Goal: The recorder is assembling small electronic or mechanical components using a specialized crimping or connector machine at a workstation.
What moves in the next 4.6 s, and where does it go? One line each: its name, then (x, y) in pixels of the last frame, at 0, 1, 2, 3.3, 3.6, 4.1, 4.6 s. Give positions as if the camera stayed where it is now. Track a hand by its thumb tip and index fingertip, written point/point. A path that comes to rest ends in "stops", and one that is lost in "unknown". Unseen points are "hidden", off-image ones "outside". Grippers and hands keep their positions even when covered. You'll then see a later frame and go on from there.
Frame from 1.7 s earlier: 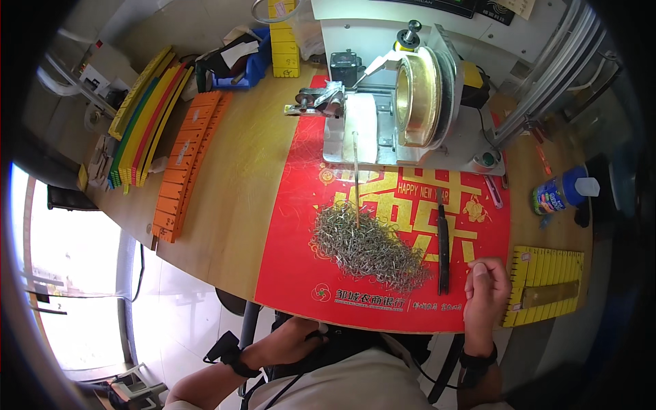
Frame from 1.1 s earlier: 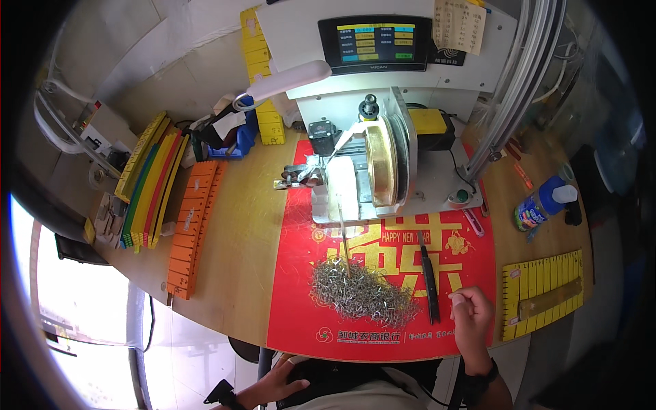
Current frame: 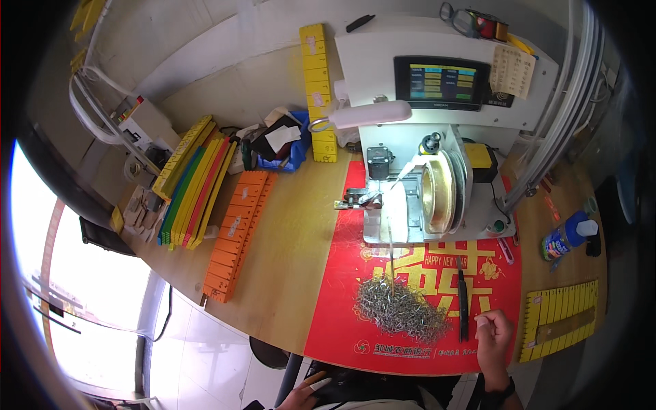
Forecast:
left hand: (315, 397)/(331, 380) (305, 370)/(291, 354) (308, 372)/(305, 359) (317, 351)/(316, 336) (316, 348)/(315, 332) (310, 348)/(307, 332) (302, 358)/(296, 341)
right hand: (482, 319)/(479, 324) (472, 393)/(481, 382) (482, 387)/(488, 381) outside outside outside outside

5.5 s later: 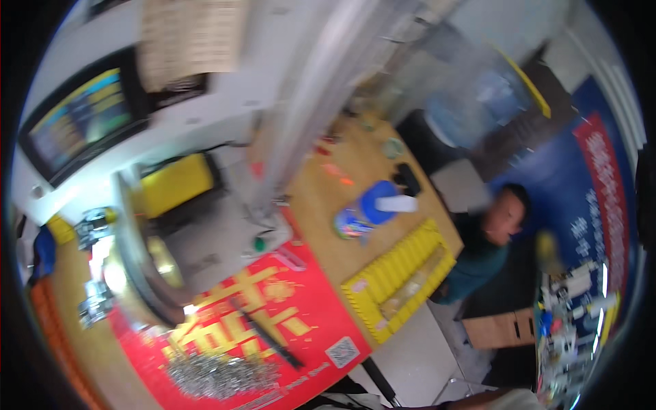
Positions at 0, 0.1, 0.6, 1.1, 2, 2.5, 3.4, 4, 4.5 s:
right hand: outside outside outside outside outside outside outside outside (362, 405)/(366, 409)

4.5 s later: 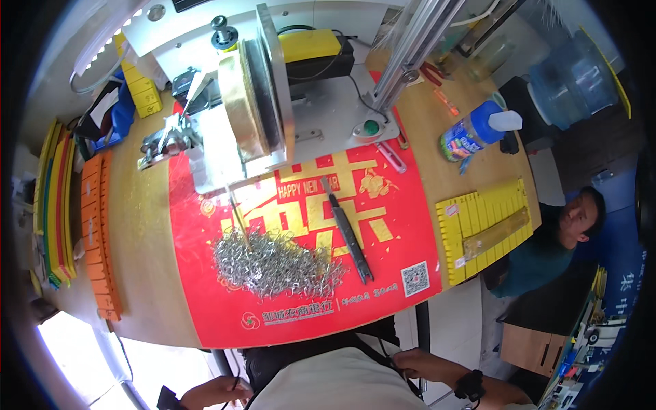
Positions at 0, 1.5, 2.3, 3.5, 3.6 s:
left hand: (244, 395)/(246, 396) (115, 214)/(115, 199) unknown
right hand: (394, 363)/(395, 370) (354, 229)/(349, 218) (359, 234)/(355, 230) (350, 230)/(349, 228) (345, 232)/(345, 229)

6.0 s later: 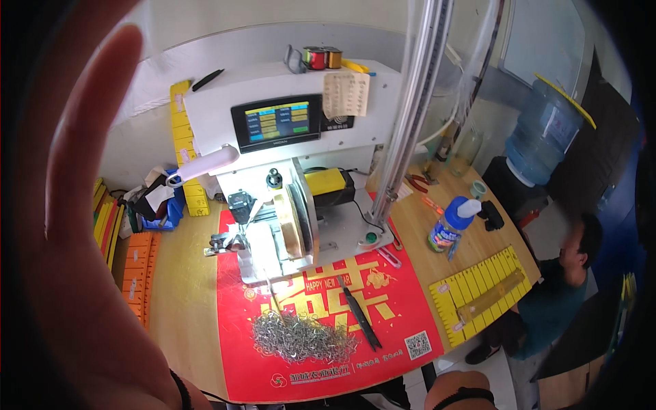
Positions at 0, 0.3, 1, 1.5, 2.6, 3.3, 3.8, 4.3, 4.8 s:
black thread snips: (361, 317) (361, 317) (361, 317) (361, 317) (361, 317) (361, 317) (356, 313) (358, 303) (356, 303)
left hand: (72, 227)/(122, 100) (173, 159)/(203, 89) (171, 166)/(191, 106) (201, 160)/(213, 109) unknown

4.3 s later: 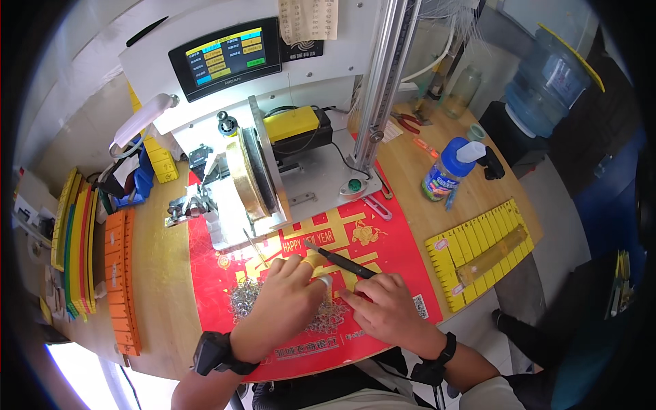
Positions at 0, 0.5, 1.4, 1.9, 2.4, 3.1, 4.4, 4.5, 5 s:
left hand: (319, 297)/(326, 283) (307, 294)/(312, 286) unknown
right hand: (358, 309)/(348, 295) (359, 314)/(346, 297) (194, 201)/(196, 204) (195, 196)/(202, 185) (190, 201)/(192, 196) unknown

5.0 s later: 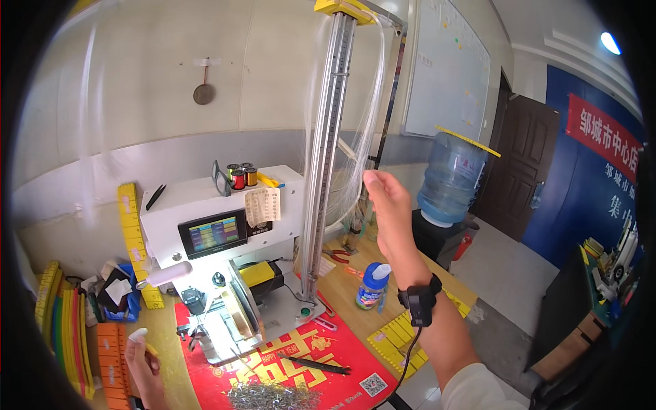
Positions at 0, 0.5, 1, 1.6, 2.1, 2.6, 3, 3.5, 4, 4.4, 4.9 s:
left hand: (137, 338)/(143, 334) (162, 352)/(165, 342) (275, 408)/(283, 403) (216, 349)/(216, 348) (224, 331)/(224, 335) (174, 339)/(180, 345) (181, 339)/(188, 346) (171, 339)/(180, 342) (167, 332)/(176, 330) (163, 320)/(166, 320) (164, 316)/(168, 316)
right hand: (372, 179)/(368, 182) (306, 349)/(306, 344) outside/(281, 405) (317, 290)/(321, 291) (253, 317)/(246, 316) (267, 306)/(266, 304) (288, 296)/(290, 296) (326, 276)/(327, 275) (324, 301)/(322, 289) (293, 347)/(289, 341) (295, 347)/(292, 340)

